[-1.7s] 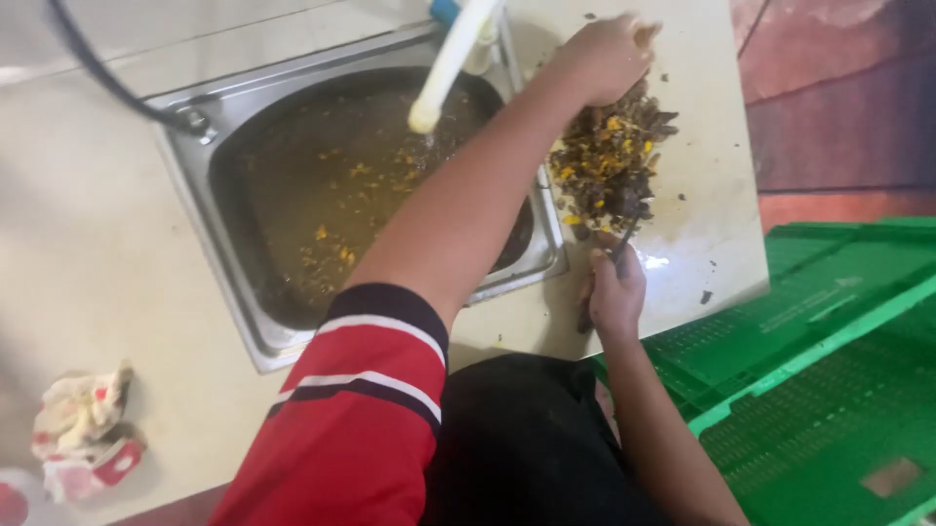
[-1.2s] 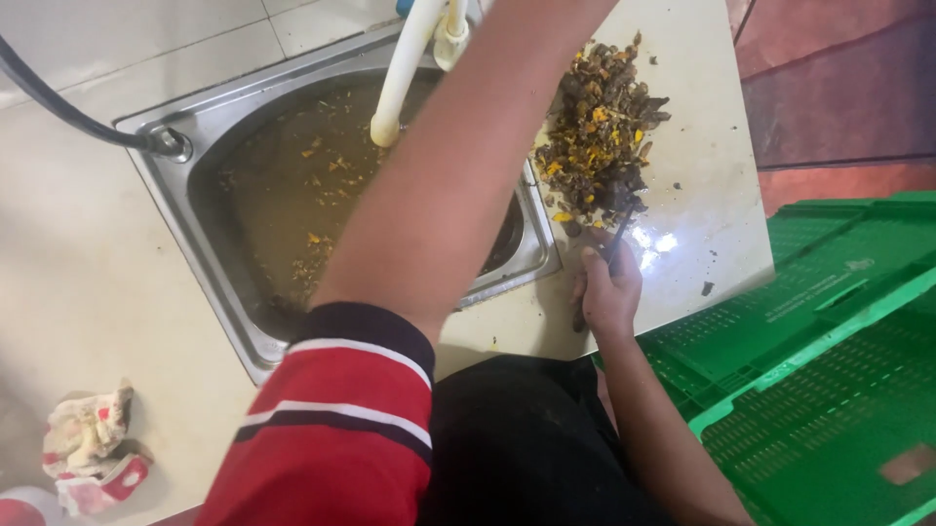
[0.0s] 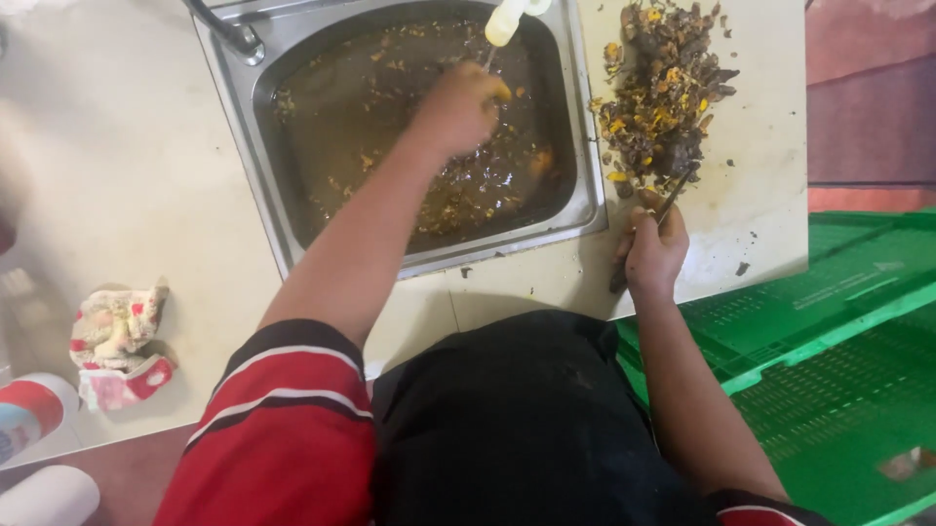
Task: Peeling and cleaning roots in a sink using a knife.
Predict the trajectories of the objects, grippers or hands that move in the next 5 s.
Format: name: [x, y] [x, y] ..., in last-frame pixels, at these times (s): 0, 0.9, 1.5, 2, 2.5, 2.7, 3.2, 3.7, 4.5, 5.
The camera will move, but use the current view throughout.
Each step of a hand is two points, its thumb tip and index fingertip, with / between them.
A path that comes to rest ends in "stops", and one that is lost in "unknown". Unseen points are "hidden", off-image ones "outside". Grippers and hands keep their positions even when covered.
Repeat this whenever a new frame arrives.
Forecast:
left hand: [488, 106]/[506, 98] [414, 143]/[415, 136] [424, 168]/[425, 155] [687, 33]/[692, 29] [430, 203]/[422, 185] [437, 241]/[436, 214] [475, 216]/[475, 208] [483, 221]/[475, 209] [557, 197]/[549, 197] [503, 214]/[487, 237]

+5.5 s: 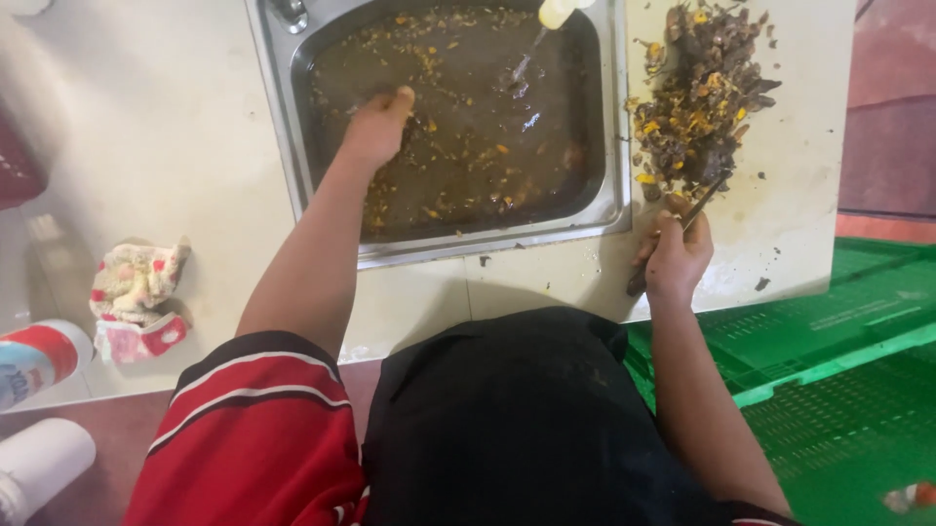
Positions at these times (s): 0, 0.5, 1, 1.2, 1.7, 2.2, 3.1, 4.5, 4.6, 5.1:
left hand: [404, 86]/[397, 101] [451, 115]/[458, 146] [337, 39]/[347, 37] [375, 20]/[390, 27] [500, 11]/[512, 15] [574, 51]/[573, 58] [591, 214]/[571, 213] outside [734, 89]/[759, 48] [431, 33]/[431, 9]

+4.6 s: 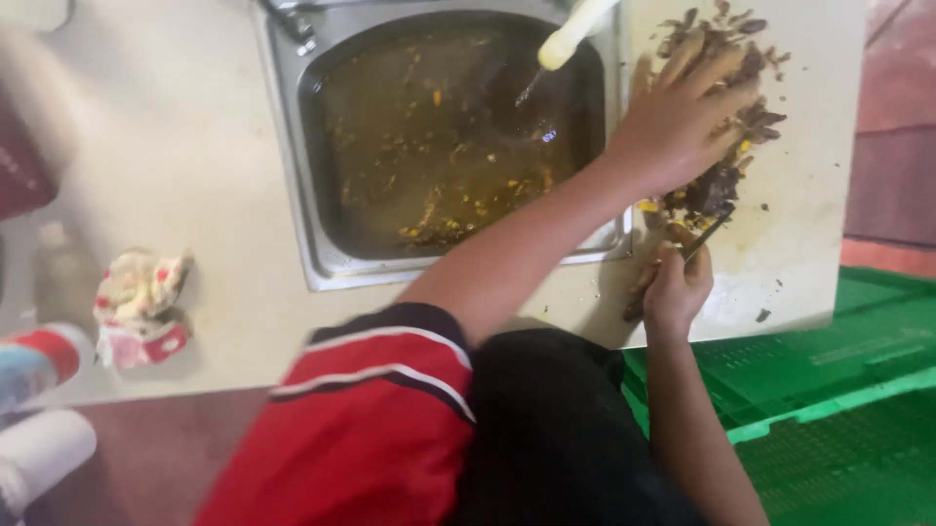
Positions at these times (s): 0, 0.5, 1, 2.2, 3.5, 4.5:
left hand: [735, 131]/[761, 91] [437, 63]/[438, 40] [400, 130]/[405, 136] [484, 215]/[480, 218] [690, 37]/[674, 80] [557, 185]/[562, 173]

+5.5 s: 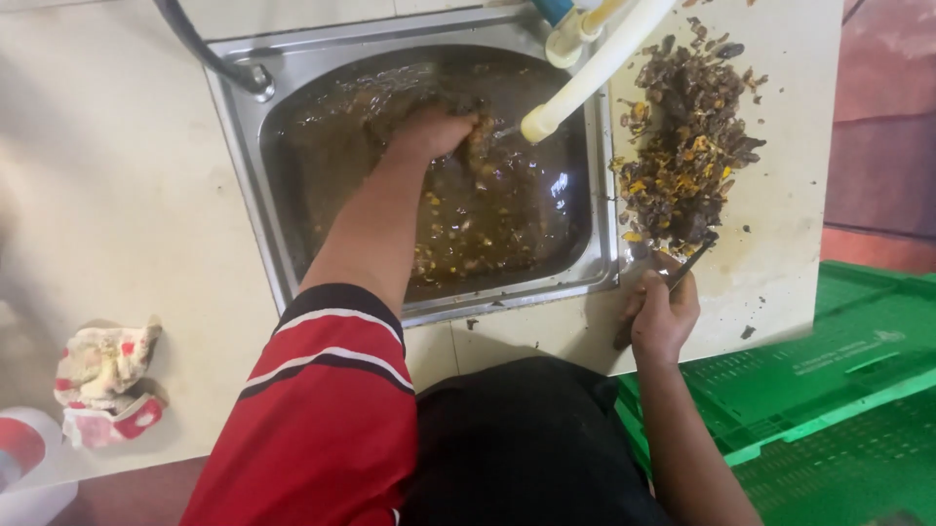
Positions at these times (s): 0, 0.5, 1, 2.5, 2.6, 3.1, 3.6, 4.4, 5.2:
small dark-handled knife: [670, 285] [664, 284] [667, 283] hidden hidden [526, 288] [535, 290] [546, 308] [553, 291]
knobby turmeric root: hidden hidden hidden [497, 188] [496, 214] [503, 229] [507, 241] [505, 253] [515, 263]
left hand: [478, 129]/[456, 128] [498, 195]/[472, 197] [403, 199]/[414, 193] [496, 125]/[516, 158] [496, 153]/[513, 177] [491, 192]/[516, 200] [499, 205]/[521, 217] [495, 209]/[520, 223] [512, 230]/[532, 238]
right hand: [652, 276]/[654, 263] [650, 276]/[654, 259] [653, 273]/[656, 255] [614, 285]/[615, 238] [580, 295]/[590, 236] [516, 303]/[525, 240] [527, 304]/[531, 247] [522, 316]/[518, 279] [541, 295]/[534, 262]

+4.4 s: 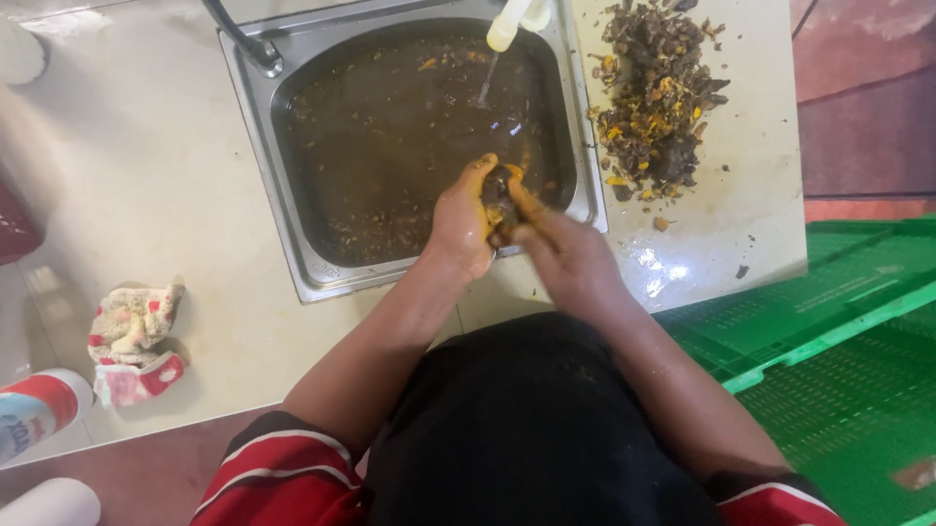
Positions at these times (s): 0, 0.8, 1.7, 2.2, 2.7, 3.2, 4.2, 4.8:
small dark-handled knife: [535, 228] [543, 223] [535, 228] [530, 230] [590, 247] [571, 245] [534, 241] hidden
knobby turmeric root: [499, 199] [508, 207] [504, 211] [503, 216] [502, 203] [496, 203] [498, 220] [501, 215]
left hand: [486, 156]/[510, 171] [502, 174]/[522, 184] [499, 170]/[508, 186] [505, 193]/[525, 202] [488, 157]/[531, 184] [491, 167]/[514, 189] [502, 188]/[512, 206] [503, 186]/[523, 213]
right hand: [513, 235]/[508, 206] [532, 226]/[524, 199] [574, 209]/[578, 159] [526, 239]/[521, 193] [579, 208]/[575, 159] [561, 212]/[575, 163] [524, 251]/[520, 212] [581, 227]/[572, 187]

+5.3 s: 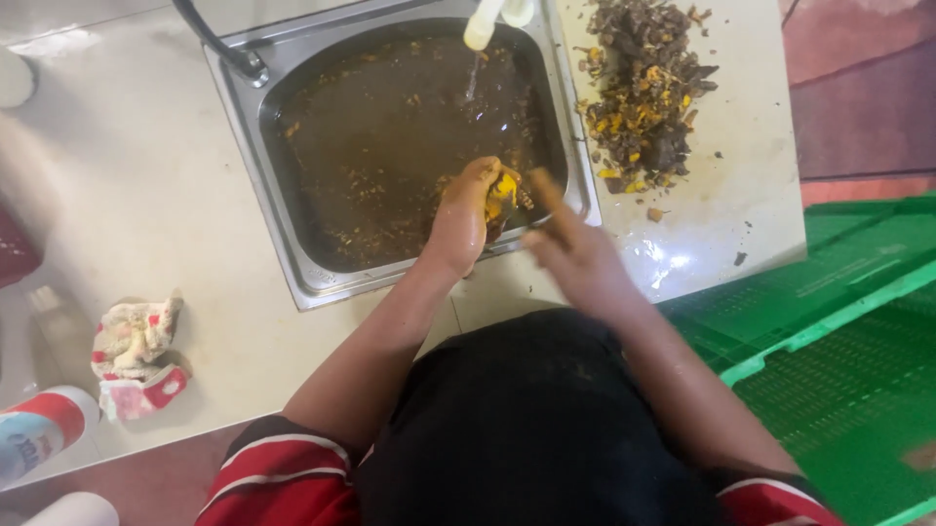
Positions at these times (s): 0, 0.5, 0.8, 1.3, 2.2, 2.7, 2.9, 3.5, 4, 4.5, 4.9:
small dark-handled knife: hidden [530, 229] [524, 231] [514, 234] [520, 239] [616, 228] [649, 225] [553, 164] [518, 206] [529, 198] [518, 207]
knobby turmeric root: [500, 197] [496, 210] [493, 198] [497, 206] [496, 218] [469, 174] [474, 118] [504, 159] [493, 178] [501, 187] [498, 196]
left hand: [501, 166]/[523, 179] [497, 176]/[508, 187] [477, 142]/[507, 183] [496, 170]/[506, 187] [500, 186]/[502, 210] [471, 161]/[476, 145] [464, 81]/[480, 93] [496, 99]/[533, 126] [475, 123]/[507, 153] [489, 136]/[504, 158] [503, 149]/[504, 169]
right hand: [529, 236]/[538, 172] [525, 240]/[513, 194] [584, 196]/[595, 135] [513, 247]/[514, 184] [519, 256]/[512, 201] [631, 182]/[648, 139] [625, 193]/[651, 164] [524, 183]/[544, 177] [484, 211]/[517, 200] [484, 218]/[525, 185] [486, 225]/[516, 198]

